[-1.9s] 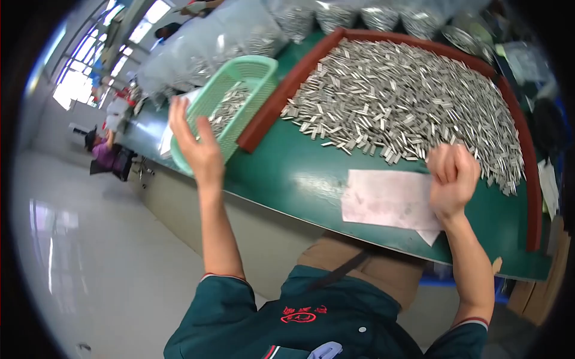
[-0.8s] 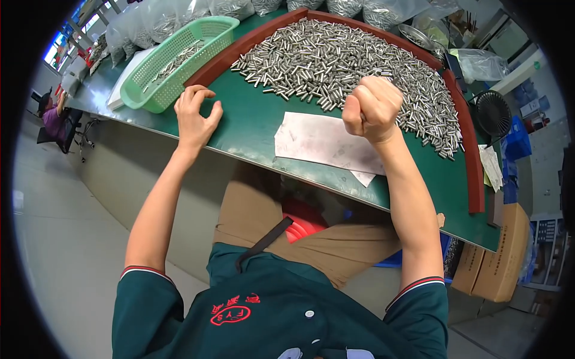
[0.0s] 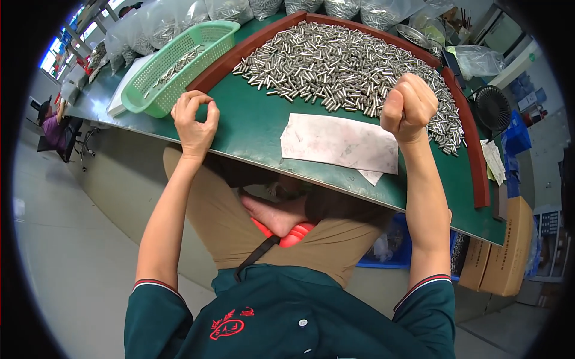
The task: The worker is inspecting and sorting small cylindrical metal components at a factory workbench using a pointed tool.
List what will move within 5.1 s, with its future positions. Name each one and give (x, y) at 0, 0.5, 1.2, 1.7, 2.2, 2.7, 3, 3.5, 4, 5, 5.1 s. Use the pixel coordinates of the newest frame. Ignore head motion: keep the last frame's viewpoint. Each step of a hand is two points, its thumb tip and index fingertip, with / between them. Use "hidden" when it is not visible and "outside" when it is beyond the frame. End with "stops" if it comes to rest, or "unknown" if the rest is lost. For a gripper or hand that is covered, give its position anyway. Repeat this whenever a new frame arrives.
pointed metal blade with taped handle: hidden hidden (329, 119) (317, 143) (317, 143) (317, 143) (317, 143) (318, 142) (339, 106) (371, 110) (371, 111)
left hand: (209, 104)/(207, 104) (208, 103)/(205, 102) (228, 71)/(226, 71) (231, 72)/(228, 73) (237, 71)/(234, 71) (232, 79)/(229, 79) (274, 67)/(271, 64) (287, 66)/(287, 63) (284, 69)/(284, 68) (310, 73)/(316, 69) (310, 74)/(317, 69)
right hand: (389, 88)/(397, 100) (409, 80)/(414, 94) (299, 156)/(301, 149) (285, 194)/(287, 185) (296, 187)/(302, 185) (309, 203)/(317, 202) (298, 226)/(305, 217) (318, 182)/(309, 160) (330, 118)/(340, 108) (359, 94)/(363, 83) (359, 93)/(363, 83)

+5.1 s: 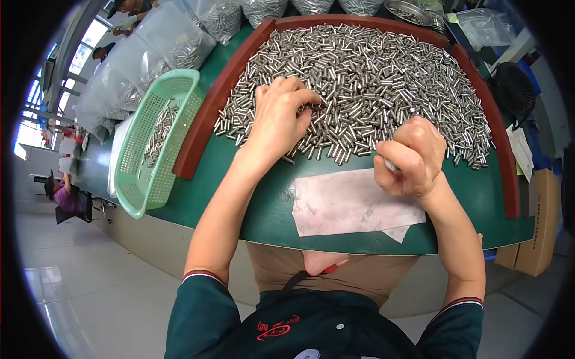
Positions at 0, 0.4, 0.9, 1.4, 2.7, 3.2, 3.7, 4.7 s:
pointed metal blade with taped handle: (391, 165) (396, 157) (378, 167) (392, 168) hidden (372, 177) stops
small handful of metal pins: hidden hidden (352, 182) (353, 182) hidden (352, 175) (352, 176) (321, 152)
left hand: (304, 112)/(311, 103) (310, 108)/(313, 102) (344, 186)/(342, 179) (343, 184)/(339, 183) unknown
right hand: (374, 150)/(379, 146) (382, 145)/(392, 142) (422, 117)/(419, 159) (392, 134)/(402, 179) unknown

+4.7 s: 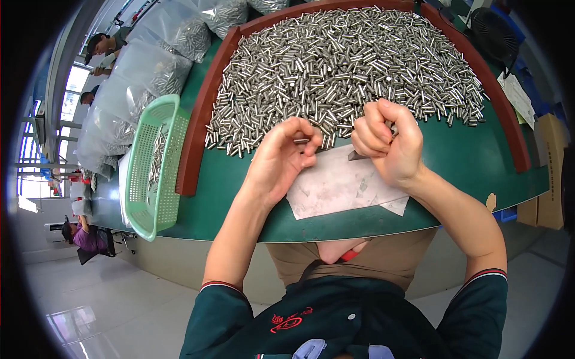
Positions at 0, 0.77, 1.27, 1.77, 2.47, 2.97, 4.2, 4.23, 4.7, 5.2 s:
small handful of metal pins: (303, 141) (327, 145) (303, 141) (304, 142) (310, 133) (315, 127) (300, 142) (299, 142) (311, 140) (325, 137)
left hand: (303, 125)/(314, 134) (320, 150)/(317, 147) (321, 143)/(321, 138) (303, 125)/(315, 130) (340, 148)/(342, 141) (309, 125)/(314, 118) (310, 131)/(316, 141) (316, 137)/(319, 141) (331, 141)/(335, 135) (321, 129)/(324, 134)

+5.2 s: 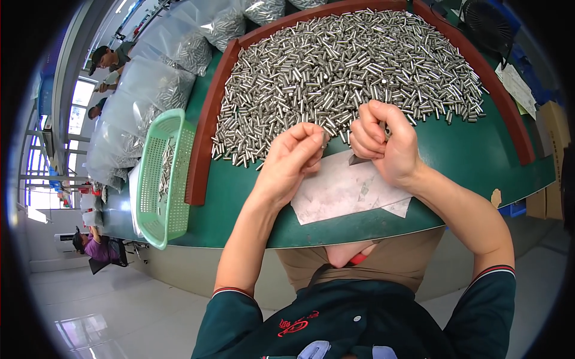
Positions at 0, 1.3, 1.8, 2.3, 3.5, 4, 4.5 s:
small handful of metal pins: (323, 144) (294, 144) (295, 144) (292, 143) (297, 142) (316, 135) (317, 141)
left hand: (320, 136)/(322, 140) (284, 126)/(292, 130) (289, 126)/(299, 122) (280, 123)/(293, 126) (317, 136)/(315, 140) (310, 135)/(320, 134) (314, 139)/(322, 143)

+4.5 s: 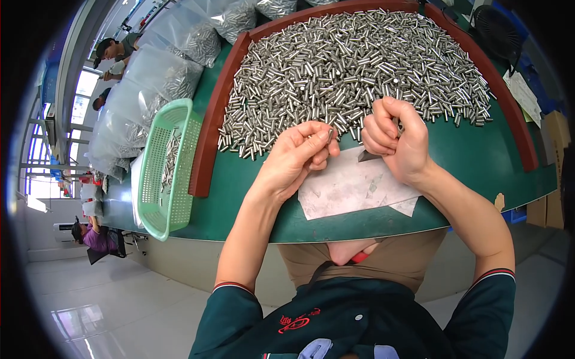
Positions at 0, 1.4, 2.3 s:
small handful of metal pins: (329, 136) (351, 161) (303, 134)
left hand: (326, 133)/(334, 138) (348, 166)/(340, 163) (296, 116)/(306, 125)

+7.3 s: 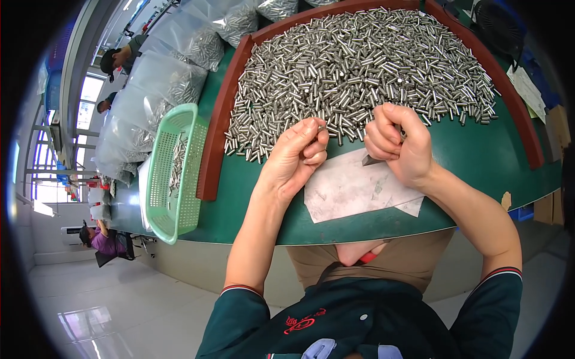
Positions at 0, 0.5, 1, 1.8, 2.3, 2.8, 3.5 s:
small handful of metal pins: (319, 129) (310, 143) (316, 141) (327, 134) (334, 129) (340, 134) (345, 164)
left hand: (309, 121)/(320, 123) (299, 112)/(313, 133) (328, 135)/(324, 138) (341, 134)/(333, 135) (327, 131)/(329, 123) (336, 137)/(341, 137) (352, 165)/(344, 163)

